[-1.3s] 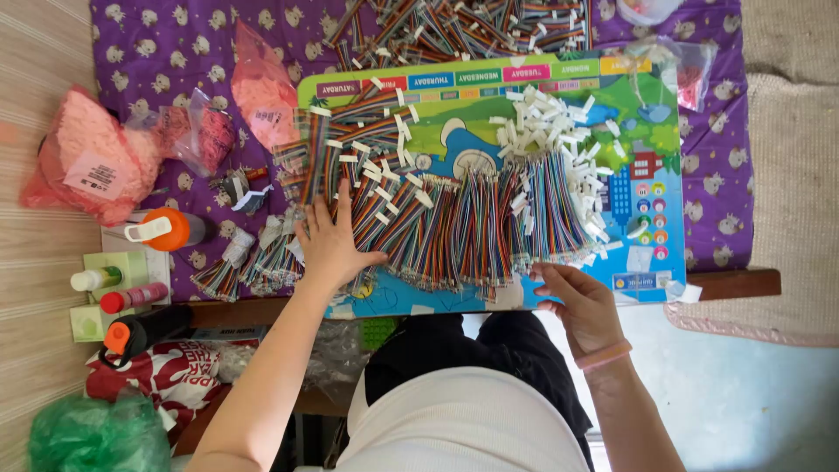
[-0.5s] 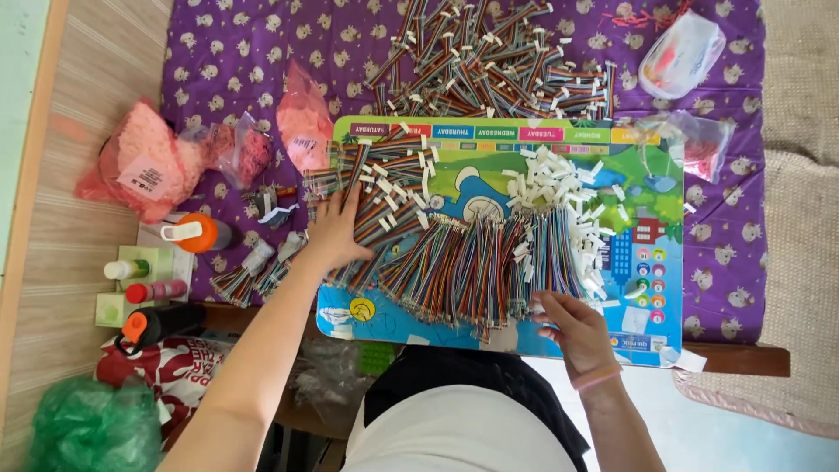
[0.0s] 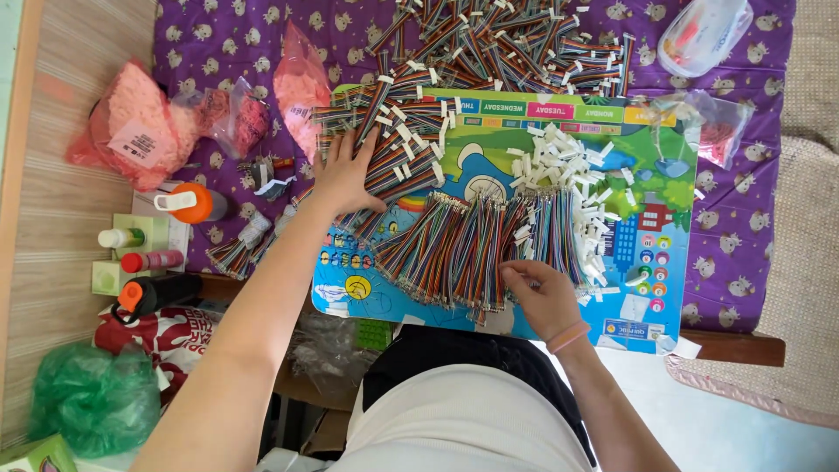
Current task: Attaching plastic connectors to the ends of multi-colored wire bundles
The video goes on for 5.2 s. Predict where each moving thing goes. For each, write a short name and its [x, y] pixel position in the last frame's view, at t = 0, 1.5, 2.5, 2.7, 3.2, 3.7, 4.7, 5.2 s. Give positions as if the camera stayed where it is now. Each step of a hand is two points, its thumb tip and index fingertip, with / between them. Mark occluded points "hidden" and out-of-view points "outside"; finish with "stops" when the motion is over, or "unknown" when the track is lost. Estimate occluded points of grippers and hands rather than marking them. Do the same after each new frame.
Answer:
pile of bare multi-colored wire bundles: [475, 249] [516, 257] [528, 236] stops
handful of white plastic connectors: hidden hidden [597, 239] [619, 255] [609, 251] [549, 308] [558, 304] [549, 292]
multi-colored wire bundle: hidden hidden hidden [562, 254] [534, 248] [522, 206] [484, 283] [478, 304]
left hand: [384, 212]/[374, 127] [532, 273]/[515, 218] [545, 294]/[514, 281] [548, 303]/[522, 294] [521, 278]/[521, 278] [519, 265]/[530, 258] [513, 233]/[515, 241] [521, 279]/[519, 284]
right hand: [504, 271]/[502, 264] [547, 276]/[553, 263] [601, 226]/[601, 219] [633, 219]/[617, 230] [615, 217]/[609, 207] [519, 267]/[516, 282] [538, 256]/[519, 263] [521, 248]/[517, 251]

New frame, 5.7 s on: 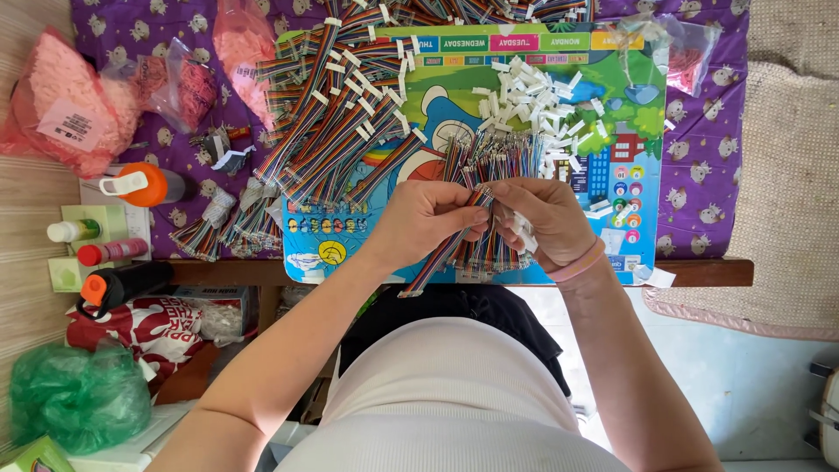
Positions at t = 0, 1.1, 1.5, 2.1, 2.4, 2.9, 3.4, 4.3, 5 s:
handful of white plastic connectors: [520, 229] [498, 221] [506, 196] [509, 226] [513, 231] [523, 229] [526, 230] [519, 238] [517, 246]
multi-colored wire bundle: [443, 249] [432, 230] [448, 228] [425, 226] [418, 230] [410, 221] [408, 217] [403, 223] [405, 230]
white plastic connector: hidden hidden hidden [484, 189] [486, 207] [483, 204] [482, 207] [477, 212] [479, 219]
left hand: [484, 214]/[487, 220] [470, 194]/[470, 203] [488, 194]/[492, 202] [478, 201]/[478, 208] [479, 220]/[478, 225] [469, 215]/[467, 222] [466, 213]/[464, 220] [463, 218]/[463, 227] [467, 227]/[466, 235]
right hand: [493, 188]/[485, 198] [494, 165]/[475, 176] [502, 178]/[489, 160] [484, 196]/[477, 196] [486, 205]/[478, 199] [494, 202]/[482, 195] [491, 212]/[483, 201] [488, 220]/[479, 210] [488, 225]/[481, 224]

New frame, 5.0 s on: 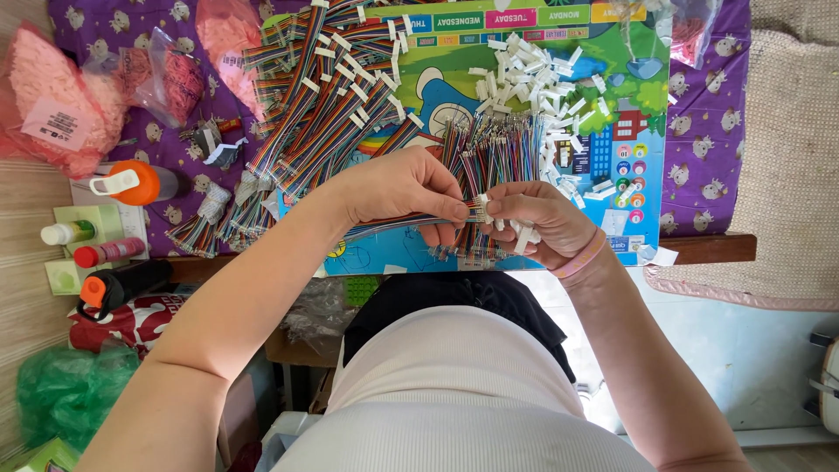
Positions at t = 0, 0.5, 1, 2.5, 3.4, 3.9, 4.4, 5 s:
multi-colored wire bundle: [406, 220] [407, 220] [410, 217] [413, 222] [410, 221] [459, 216] [462, 220] [453, 201]
left hand: [470, 216]/[469, 224] [468, 216]/[466, 226] [471, 203]/[476, 211] [474, 214]/[477, 226] [471, 217]/[474, 228] [471, 219]/[471, 233] [455, 220]/[460, 241] [460, 209]/[455, 231]

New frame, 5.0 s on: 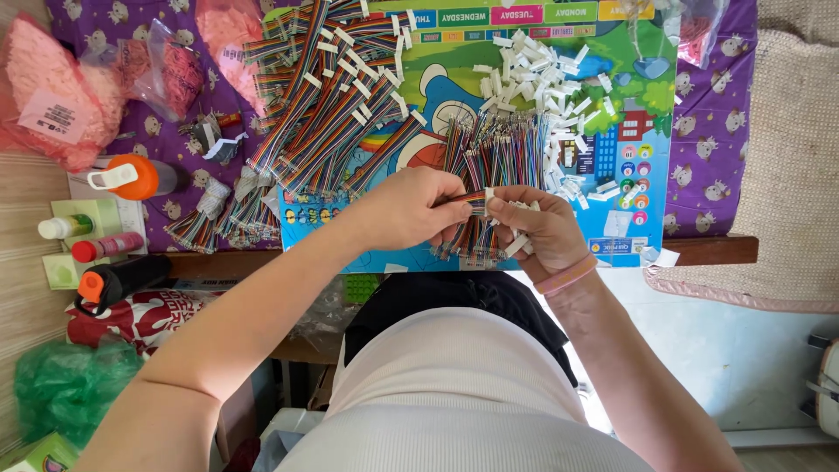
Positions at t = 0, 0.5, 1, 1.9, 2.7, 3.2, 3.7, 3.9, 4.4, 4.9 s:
handful of white plastic connectors: [520, 231] [543, 205] [491, 240] [494, 257] [499, 254] [507, 261] [524, 217] stops
multi-colored wire bundle: [459, 201] [391, 143] [370, 164] stops
multi-colored wire bundle: hidden hidden [441, 187] [458, 159] [453, 167] [446, 178] [449, 242] stops
white plastic connector: [489, 198] [446, 167] [412, 141] stops
left hand: [465, 208]/[460, 230] [402, 154]/[396, 134] [431, 199]/[422, 214] [465, 175]/[453, 198] [469, 169]/[477, 164] [435, 107]/[450, 110] [494, 205]/[492, 211] stops
right hand: [490, 205]/[490, 199] [546, 164]/[528, 179] [466, 210]/[453, 211] [467, 219]/[452, 218] [471, 228]/[471, 235] [469, 244]/[471, 250] [496, 172]/[487, 177] stops

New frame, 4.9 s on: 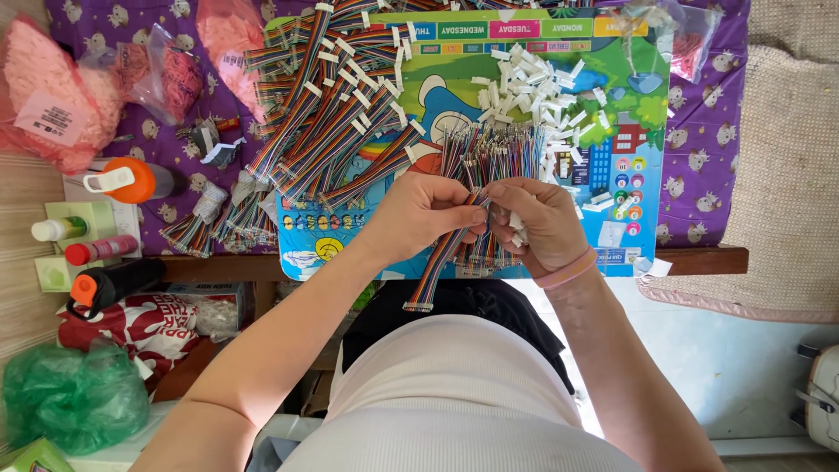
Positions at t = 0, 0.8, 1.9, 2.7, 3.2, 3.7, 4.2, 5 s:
handful of white plastic connectors: [516, 228] [514, 233] [507, 229] [507, 242] [511, 252] [516, 254] stops
multi-colored wire bundle: [443, 252] [439, 258] [421, 258] [408, 250] [395, 248] [392, 252] stops
white plastic connector: hidden hidden [482, 213] [473, 218] [476, 232] [475, 239] [473, 244] [470, 244]
left hand: [485, 216]/[481, 225] [483, 226]/[476, 231] [478, 229]/[480, 236] [468, 234]/[469, 243] [457, 247]/[455, 254] [459, 255]/[452, 263] stops
right hand: [495, 187]/[486, 193] [487, 188]/[483, 206] [494, 209]/[471, 190] [479, 222]/[473, 209] [485, 234]/[474, 232] [483, 240]/[472, 232] [484, 248]/[474, 238] [477, 248]/[469, 240]

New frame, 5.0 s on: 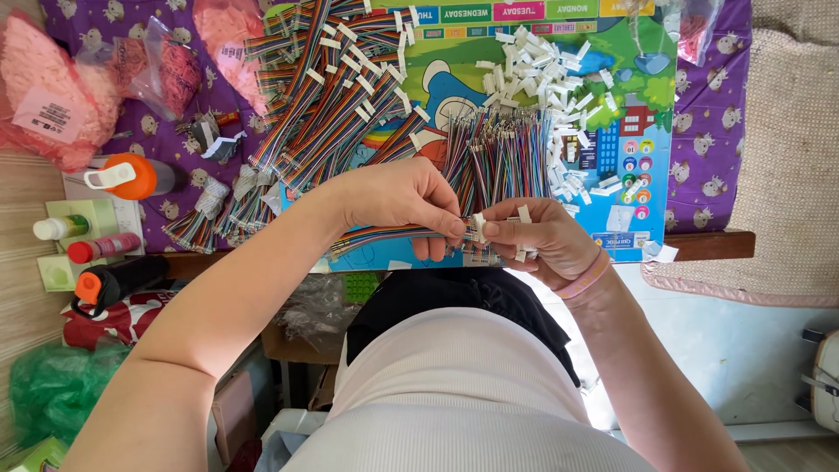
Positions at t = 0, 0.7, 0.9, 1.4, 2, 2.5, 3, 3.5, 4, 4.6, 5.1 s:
handful of white plastic connectors: [524, 240] [520, 238] [519, 238] [512, 241] [510, 231] [525, 230] [521, 227] [517, 224] [518, 220] [512, 225] [511, 224]
multi-colored wire bundle: [396, 233] [400, 237] [399, 237] [400, 237] [404, 236] [415, 227] [416, 232] [470, 211] [463, 197] [458, 206] [461, 200]
white plastic connector: [480, 227] [479, 225] [479, 226] [477, 224] [476, 227] [491, 213] [489, 208] [491, 203] [490, 193] [479, 204] [482, 197]
left hand: [463, 235]/[461, 244] [463, 237]/[464, 246] [463, 238]/[466, 246] [462, 235]/[462, 243] [465, 239]/[470, 243] [477, 209]/[478, 221] [473, 199]/[470, 221] [472, 210]/[466, 233] [469, 202]/[461, 222] [461, 211]/[458, 234] [463, 205]/[455, 223]
right hand: [487, 230]/[478, 223] [484, 230]/[478, 222] [487, 232]/[481, 226] [480, 230]/[478, 224] [476, 232]/[478, 221] [494, 222]/[493, 212] [493, 218]/[490, 211] [486, 211]/[489, 205] [489, 202]/[491, 197] [485, 211]/[482, 209] [485, 204]/[484, 202]

